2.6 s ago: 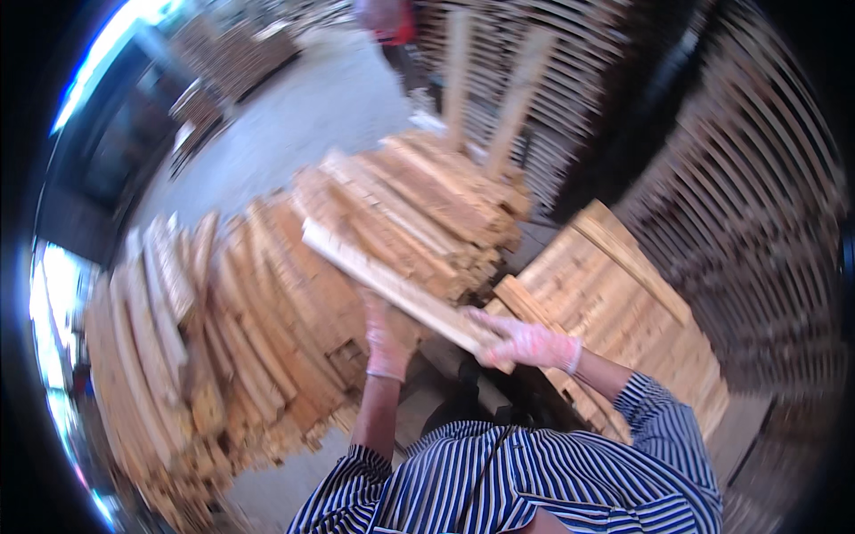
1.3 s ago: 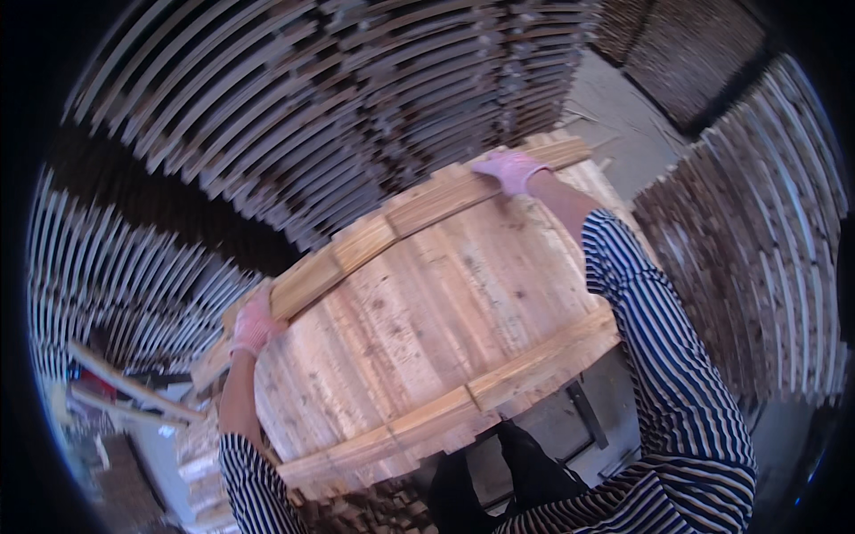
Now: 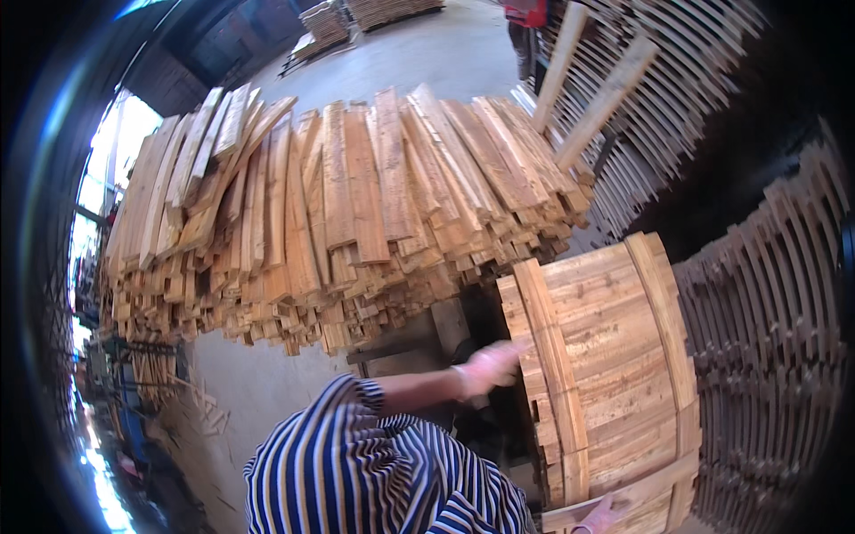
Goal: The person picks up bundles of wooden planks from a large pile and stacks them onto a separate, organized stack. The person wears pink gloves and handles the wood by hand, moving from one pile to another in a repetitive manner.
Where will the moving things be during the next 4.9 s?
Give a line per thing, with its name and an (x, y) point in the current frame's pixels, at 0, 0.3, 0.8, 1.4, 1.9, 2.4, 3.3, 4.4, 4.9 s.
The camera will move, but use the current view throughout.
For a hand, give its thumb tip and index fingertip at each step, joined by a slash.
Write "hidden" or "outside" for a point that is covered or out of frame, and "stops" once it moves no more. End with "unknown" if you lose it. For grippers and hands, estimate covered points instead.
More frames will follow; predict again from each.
brown wooden plank: (621, 497) (651, 487) (651, 487) (651, 487) (651, 487) (651, 487) (651, 487) (651, 487) (652, 410)
bundle of wooden planks: (374, 180) (337, 188) (349, 180) (379, 198) (493, 154) (684, 303) (621, 364) (597, 307) (590, 301)
left hand: (525, 351)/(527, 353) (326, 259)/(364, 252) (354, 226)/(388, 224) (389, 232)/(408, 236) (506, 261)/(509, 242) (651, 318)/(663, 304) (614, 340)/(618, 285) (598, 275)/(604, 248) (596, 268)/(602, 242)
right hand: (622, 484)/(641, 489) (563, 358)/(594, 341) (398, 224)/(439, 214) (439, 246)/(449, 248) (527, 268)/(557, 235) (644, 340)/(673, 328) (621, 407)/(653, 416) (621, 373)/(642, 386) (636, 400)/(658, 410)

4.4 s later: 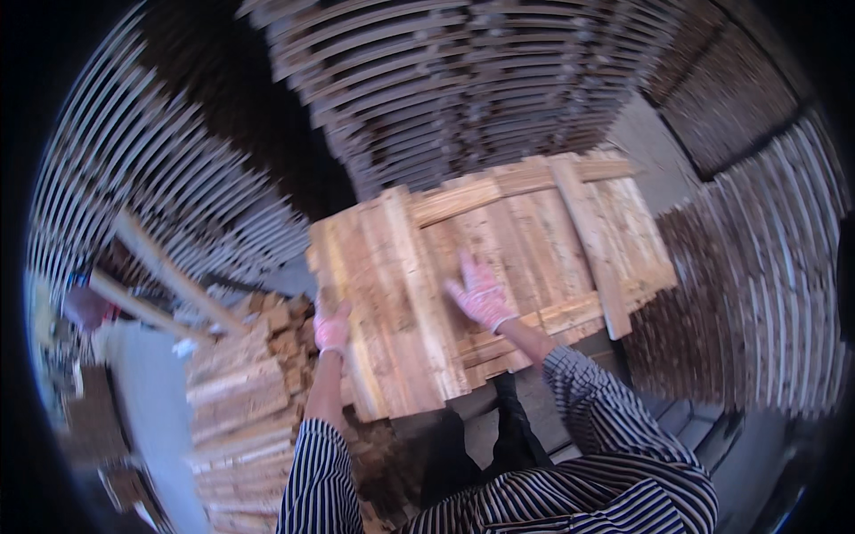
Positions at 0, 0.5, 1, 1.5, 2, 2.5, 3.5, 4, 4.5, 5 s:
brown wooden plank: (590, 244) (495, 253) (463, 285) (430, 297) (438, 281) stops
bundle of wooden planks: (381, 304) (374, 312) (387, 310) (369, 321) (375, 303) stops
wide wooden plank: (174, 276) (174, 276) (174, 276) (174, 276) (160, 271) (135, 313) (457, 224) (471, 267) (466, 287) (466, 287)
narrow wooden plank: (147, 311) (147, 311) (147, 311) (147, 311) (147, 311) (140, 317) (463, 244) (527, 251) (499, 248) (499, 274)
left hand: (346, 302)/(319, 290) (339, 305)/(313, 293) (333, 304)/(337, 311) (323, 306)/(312, 309) (212, 287)/(184, 298) (168, 306)/(161, 320) (363, 278)/(334, 269) (334, 298)/(336, 304) (346, 293)/(336, 304) (345, 294)/(325, 306)
right hand: (452, 279)/(468, 249) (483, 255)/(496, 224) (451, 265)/(456, 242) (416, 276)/(422, 248) (359, 294)/(361, 259) (370, 296)/(371, 259) (473, 301)/(499, 249) (473, 296)/(491, 266) (507, 258)/(516, 233) (488, 264)/(493, 241)

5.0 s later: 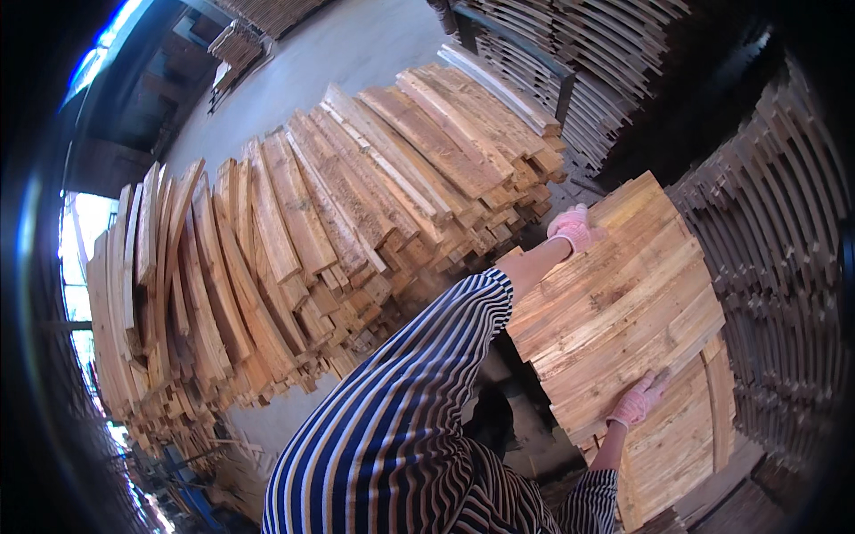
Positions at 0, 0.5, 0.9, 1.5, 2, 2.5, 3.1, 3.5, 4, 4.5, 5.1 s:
bundle of wooden planks: (354, 187) (354, 187) (336, 183) (343, 188) (337, 203) (393, 260) (626, 232) (657, 356) (675, 455) (663, 413) (654, 402)
left hand: (605, 238)/(581, 215) (430, 212)/(373, 187) (389, 229)/(345, 214) (345, 233)/(352, 234) (336, 244)/(362, 237) (365, 272)/(390, 255) (562, 286)/(588, 250) (639, 371)/(657, 346) (684, 446)/(682, 441) (659, 347)/(657, 340) (651, 332)/(648, 329)
right hand: (653, 373)/(669, 371) (655, 365)/(673, 367) (539, 318)/(569, 294) (414, 240)/(418, 232) (369, 260)/(380, 252) (395, 292)/(425, 254) (594, 330)/(637, 257) (657, 401)/(657, 368) (683, 454)/(694, 457) (680, 471)/(691, 477) (661, 422)/(681, 429)

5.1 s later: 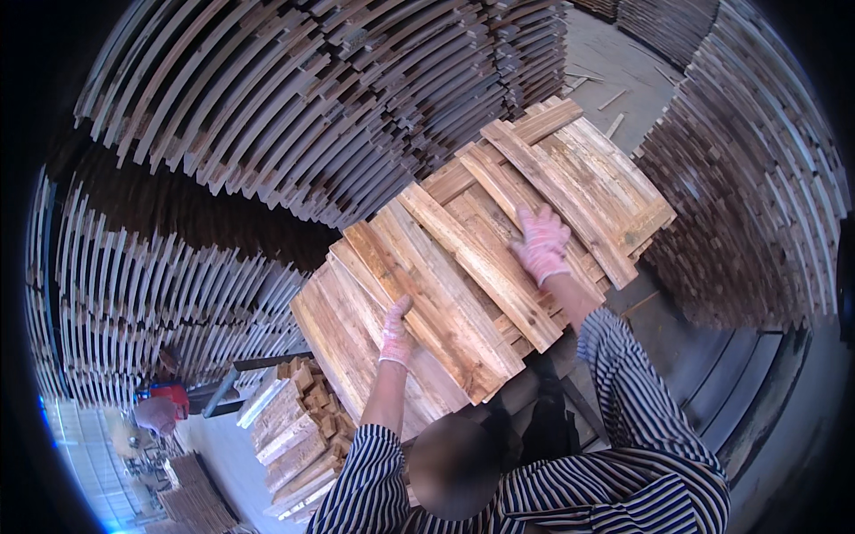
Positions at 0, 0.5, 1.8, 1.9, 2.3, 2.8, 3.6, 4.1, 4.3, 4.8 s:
bundle of wooden planks: (474, 274) (465, 284) (441, 284) (452, 283) (467, 263) (465, 247) (496, 236) stops
bundle of wooden planks: hidden hidden hidden hidden hidden hidden (334, 508) (358, 515) (338, 512) outside
left hand: (404, 299)/(410, 292) (409, 294)/(416, 288) (400, 305)/(410, 298) (406, 300)/(413, 294) (444, 250)/(461, 250) (482, 222)/(487, 228) (411, 345)/(366, 354) (401, 474)/(404, 510) (397, 482)/(396, 503) (341, 512)/(348, 500)
right hand: (507, 244)/(515, 209) (479, 268)/(486, 247) (503, 234)/(506, 207) (486, 248)/(492, 218) (502, 263)/(501, 220) (505, 251)/(506, 206) (546, 206)/(550, 181) (368, 458)/(340, 437) (336, 482)/(304, 467) (352, 519)/(336, 491)

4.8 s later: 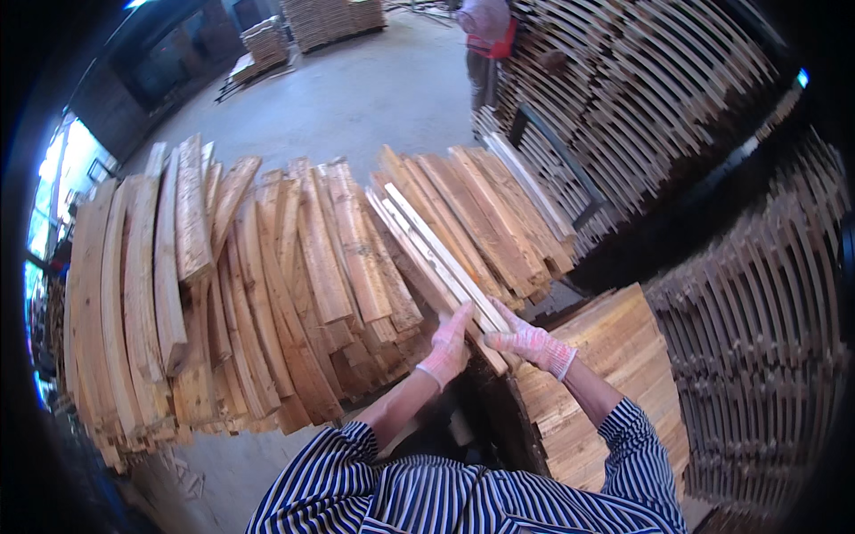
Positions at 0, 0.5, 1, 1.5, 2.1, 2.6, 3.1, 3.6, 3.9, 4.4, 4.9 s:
bundle of wooden planks: (441, 274) (565, 293) (698, 391) (620, 483) (624, 493) (651, 498) (632, 510) (629, 506) (633, 512) stops
small bundle of wooden planks: hidden hidden hidden hidden hidden hidden hidden (377, 265) (377, 265) (366, 251) (410, 267)
left hand: (464, 309)/(456, 301) (558, 309)/(570, 303) (695, 395)/(698, 386) (656, 462)/(641, 464) (661, 469)/(646, 480) (653, 503)/(649, 485) (605, 513)/(640, 490) (538, 393)/(511, 364) (477, 315)/(455, 323) (414, 291)/(375, 250) (437, 336)/(399, 303)
right hand: (478, 345)/(486, 304) (569, 425)/(609, 366) (659, 422)/(684, 408) (645, 514)/(653, 514) (652, 512)/(655, 513) (649, 511)/(650, 506) (647, 522)/(641, 523) (644, 520)/(651, 523) (617, 457)/(636, 445) (492, 387)/(499, 360) (460, 338)/(452, 327)

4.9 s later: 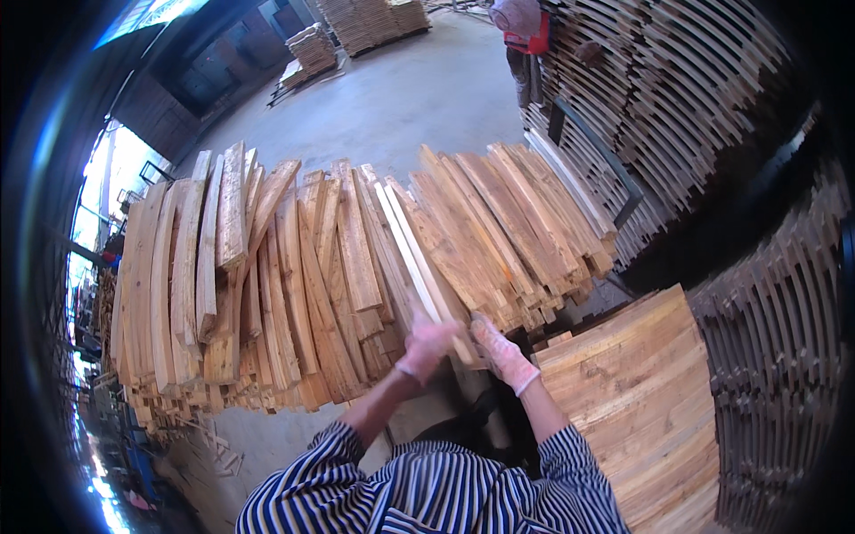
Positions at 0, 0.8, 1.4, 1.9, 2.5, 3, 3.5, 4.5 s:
small bundle of wooden planks: (421, 267) (709, 363) (650, 524) (646, 494) outside outside (561, 505) (524, 446)
left hand: (453, 335)/(418, 302) (648, 374)/(657, 350) (684, 471)/(665, 479) (675, 455)/(659, 466) outside/(651, 505) (600, 487)/(641, 474) (614, 364)/(632, 325) (500, 319)/(498, 290)
right hand: (472, 336)/(469, 326) (639, 419)/(688, 389) outside outside outside (562, 528)/(558, 519) (561, 489)/(556, 481) (521, 426)/(516, 420)

